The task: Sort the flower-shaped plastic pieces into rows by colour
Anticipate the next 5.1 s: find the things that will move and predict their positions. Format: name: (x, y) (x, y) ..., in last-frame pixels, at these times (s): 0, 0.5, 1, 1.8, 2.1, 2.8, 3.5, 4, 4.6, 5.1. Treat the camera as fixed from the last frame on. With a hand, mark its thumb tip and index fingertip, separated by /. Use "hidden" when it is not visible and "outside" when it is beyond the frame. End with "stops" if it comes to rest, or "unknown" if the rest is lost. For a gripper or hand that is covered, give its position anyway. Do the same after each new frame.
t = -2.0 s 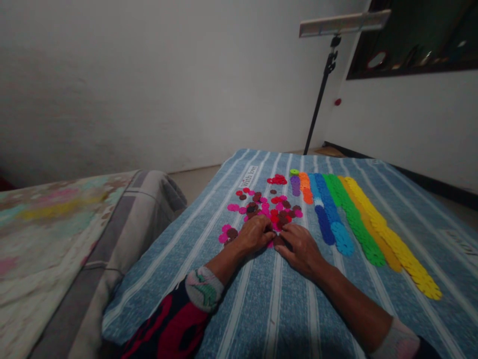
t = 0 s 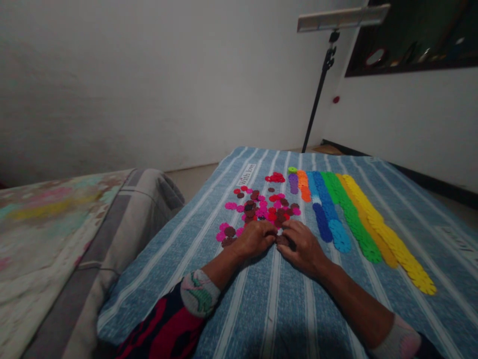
left hand: (272, 239)/(275, 243) (281, 240)/(280, 233) (282, 241)/(277, 233) (283, 240)/(278, 236) (283, 239)/(279, 237) (281, 239)/(280, 234) (280, 239)/(281, 236) (279, 242)/(280, 238) (276, 249)/(281, 254) (278, 261)/(285, 261)
right hand: (281, 243)/(280, 241) (278, 243)/(277, 237) (276, 246)/(278, 240) (276, 243)/(282, 242) (277, 243)/(282, 242) (277, 241)/(281, 240) (278, 241)/(280, 238) (282, 237)/(280, 239) (282, 247)/(283, 250) (285, 254)/(285, 259)

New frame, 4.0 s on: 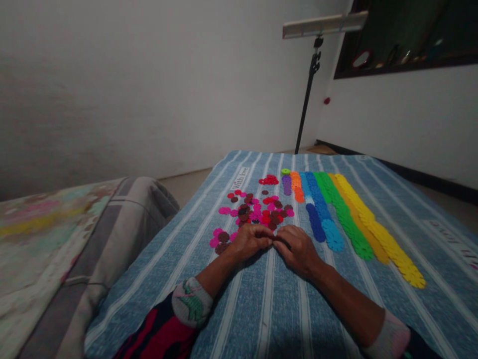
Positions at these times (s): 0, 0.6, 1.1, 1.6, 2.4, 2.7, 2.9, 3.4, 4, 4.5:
brown flower-shaped plastic piece: (274, 238) (274, 249) hidden hidden (295, 206) (300, 198) stops
left hand: (272, 245)/(274, 241) (270, 253)/(275, 257) (273, 265)/(280, 265) (273, 258)/(279, 261) (290, 208)/(297, 209) (296, 199)/(300, 200) (296, 199)/(298, 200) (295, 200)/(298, 200) (291, 200)/(293, 198) (270, 205)/(274, 208)
right hand: (276, 240)/(274, 243) (276, 251)/(278, 254) (280, 258)/(280, 263) (276, 257)/(277, 260) (294, 266)/(292, 268) stops

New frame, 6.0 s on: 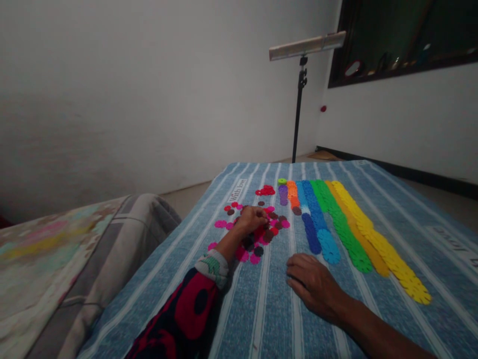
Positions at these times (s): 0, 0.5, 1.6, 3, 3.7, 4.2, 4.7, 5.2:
brown flower-shaped plastic piece: (267, 218) (271, 231) (296, 210) stops
left hand: (265, 222)/(267, 223) (271, 235)/(269, 238) (291, 214)/(292, 213) (275, 227)/(275, 228) (275, 217)/(274, 218) (281, 221)/(279, 221) (285, 223)/(281, 224) unknown

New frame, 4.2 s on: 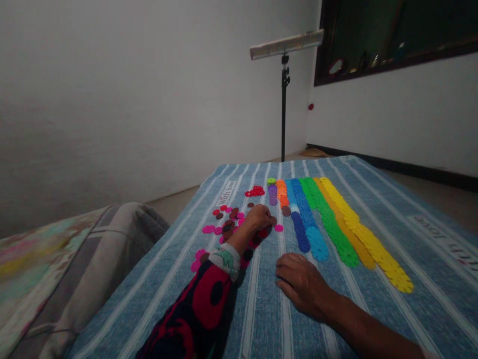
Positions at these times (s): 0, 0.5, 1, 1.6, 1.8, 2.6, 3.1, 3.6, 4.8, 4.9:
brown flower-shaped plastic piece: (273, 220) (275, 223) (281, 218) (288, 214) stops

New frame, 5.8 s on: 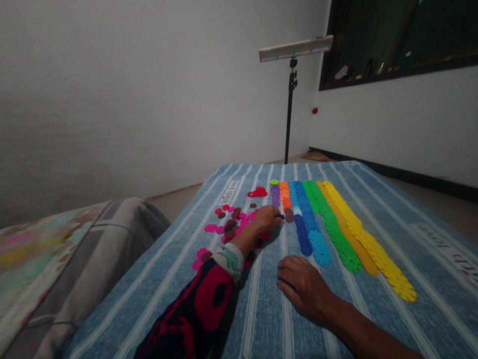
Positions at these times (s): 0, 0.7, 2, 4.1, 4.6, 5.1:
brown flower-shaped plastic piece: (282, 216) (291, 220) stops
brown flower-shaped plastic piece: (253, 205) (253, 205) (253, 205) (254, 206) (268, 209) (290, 221)
left hand: (279, 221)/(280, 223) (287, 224)/(290, 222) (244, 235)/(247, 236) (253, 209)/(251, 210) (268, 213)/(265, 210) (288, 225)/(290, 224)

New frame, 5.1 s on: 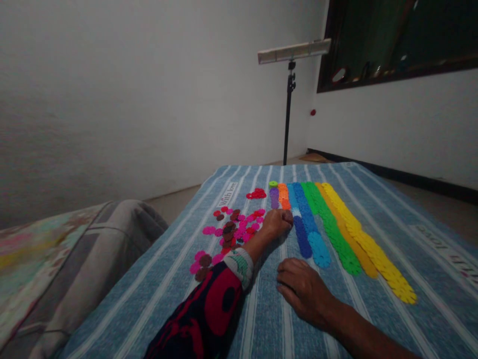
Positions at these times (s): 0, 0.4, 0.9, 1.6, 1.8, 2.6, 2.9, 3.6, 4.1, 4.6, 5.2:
brown flower-shaped plastic piece: hidden hidden hidden hidden hidden hidden hidden hidden (255, 232) (244, 224) (212, 230)

